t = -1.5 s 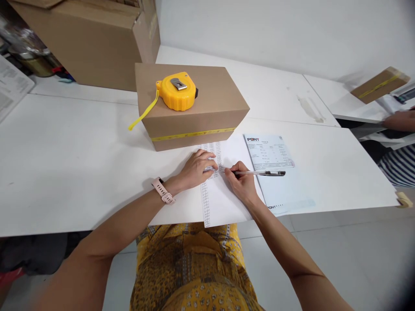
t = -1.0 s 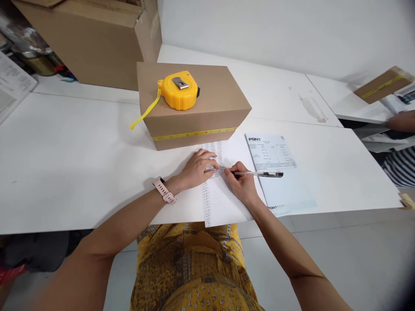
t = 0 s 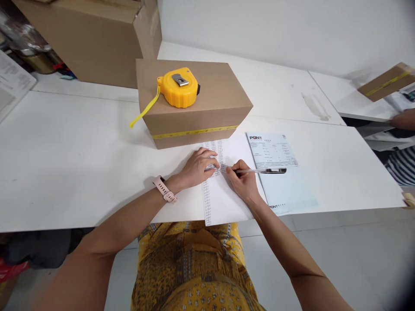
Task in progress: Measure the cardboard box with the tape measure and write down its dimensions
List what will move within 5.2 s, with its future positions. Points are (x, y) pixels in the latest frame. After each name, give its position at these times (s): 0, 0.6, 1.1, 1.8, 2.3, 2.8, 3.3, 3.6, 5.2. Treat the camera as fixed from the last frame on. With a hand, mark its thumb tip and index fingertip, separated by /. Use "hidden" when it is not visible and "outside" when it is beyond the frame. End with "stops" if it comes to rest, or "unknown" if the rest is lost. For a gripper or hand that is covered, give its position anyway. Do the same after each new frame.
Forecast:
black and clear pen: (256, 171) (256, 170) (260, 170) (258, 168) (258, 168) (258, 167) (258, 166) (258, 167) (239, 177)
white sheet with handwritten numbers: (227, 183) (227, 183) (228, 183) (228, 183) (228, 183) (228, 183) (228, 183) (228, 183) (251, 198)
right hand: (226, 168)/(233, 175) (226, 168)/(235, 174) (229, 165)/(235, 170) (229, 167)/(236, 171) (228, 167)/(236, 172) (229, 167)/(237, 172) (230, 167)/(237, 171) (230, 166)/(237, 171) (262, 156)/(251, 149)

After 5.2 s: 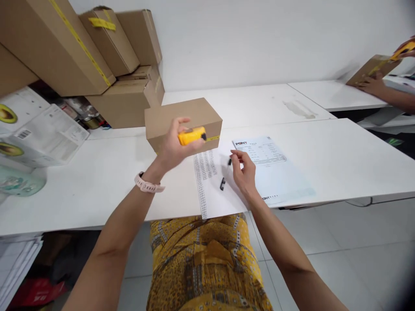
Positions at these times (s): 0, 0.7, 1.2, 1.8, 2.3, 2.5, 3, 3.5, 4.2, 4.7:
yellow tape measure: hidden (135, 122) (131, 124) (129, 125) (190, 177) (189, 151) (190, 147) (197, 152) (197, 150) (160, 165)
right hand: (235, 153)/(229, 150) (224, 100)/(231, 102) (207, 108)/(208, 115) (209, 104)/(214, 108) (192, 88)/(189, 98) (190, 90)/(187, 99) (185, 94)/(184, 103) (182, 100)/(181, 106) (183, 104)/(180, 103) (212, 89)/(208, 90)

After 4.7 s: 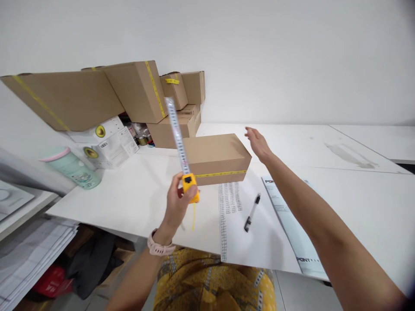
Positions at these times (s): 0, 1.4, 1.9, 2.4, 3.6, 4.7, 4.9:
yellow tape measure: (190, 187) (231, 224) (235, 224) (215, 245) (201, 184) (219, 137) (216, 137)
black and clear pen: (252, 213) (252, 213) (252, 213) (252, 213) (239, 210) (252, 205) (254, 210)
small cardboard box with yellow tape: (215, 160) (223, 157) (222, 156) (215, 172) (221, 152) stops
white sheet with handwritten numbers: (251, 220) (251, 220) (251, 220) (251, 220) (238, 216) (240, 211) (240, 211)
left hand: (197, 183)/(190, 174) (239, 217)/(235, 208) (244, 219)/(236, 207) (223, 258)/(215, 223) (210, 199)/(199, 177) (226, 144)/(226, 133) (229, 192)/(232, 177)
right hand: (249, 129)/(244, 128) (238, 138)/(225, 130) (237, 137)/(226, 130) (231, 169)/(236, 154) (235, 222)/(232, 209) (256, 224)/(249, 220) (259, 224)/(256, 214)

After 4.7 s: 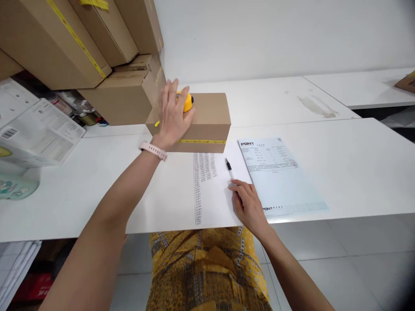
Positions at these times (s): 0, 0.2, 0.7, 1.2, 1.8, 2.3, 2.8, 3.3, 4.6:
black and clear pen: (231, 175) (234, 180) (239, 185) (248, 185) (236, 172) (236, 180) stops
left hand: (194, 111)/(192, 94) (207, 168)/(208, 151) (212, 195)/(205, 164) (215, 194)/(206, 165) (204, 184)/(206, 166) stops
right hand: (237, 193)/(230, 192) (239, 192)/(236, 183) (241, 190)/(236, 183) (259, 178)/(249, 189) (212, 174)/(214, 173) (210, 180)/(217, 185) stops

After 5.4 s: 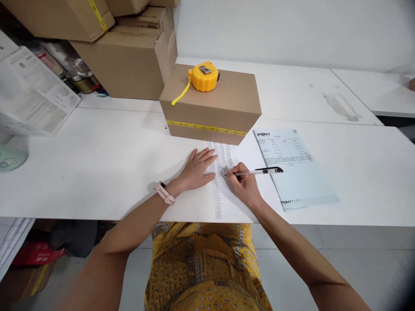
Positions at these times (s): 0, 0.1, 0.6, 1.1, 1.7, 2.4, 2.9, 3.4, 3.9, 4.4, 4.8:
black and clear pen: (254, 172) (254, 172) (254, 171) (255, 171) (255, 171) (251, 173) (240, 175) stops
right hand: (227, 172)/(234, 178) (227, 172)/(234, 178) (227, 172)/(235, 178) (228, 171)/(235, 177) (228, 171)/(234, 176) (254, 162)/(245, 155) (251, 166)/(244, 153) (247, 163)/(243, 155) (246, 162)/(241, 156) (249, 163)/(246, 157) (254, 163)/(250, 156)

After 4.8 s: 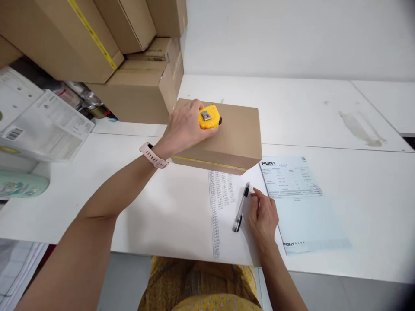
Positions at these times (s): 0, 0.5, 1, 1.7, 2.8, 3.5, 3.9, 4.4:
yellow tape measure: (209, 117) (206, 114) (215, 169) (159, 155) (152, 158) (145, 148) (173, 145) (135, 145)
small cardboard box with yellow tape: (219, 138) (219, 138) (219, 138) (216, 154) (217, 175) stops
left hand: (216, 128)/(204, 112) (215, 129)/(203, 115) (226, 194)/(217, 166) (150, 167)/(152, 146) (147, 163)/(159, 151) (142, 140)/(150, 141) (165, 148)/(173, 139) (125, 140)/(142, 140)
right hand: (255, 198)/(252, 189) (253, 198)/(248, 187) (265, 203)/(255, 191) (274, 162)/(262, 144) (285, 138)/(298, 144) (261, 151)/(263, 144) (241, 140)/(234, 149) (262, 133)/(277, 142)

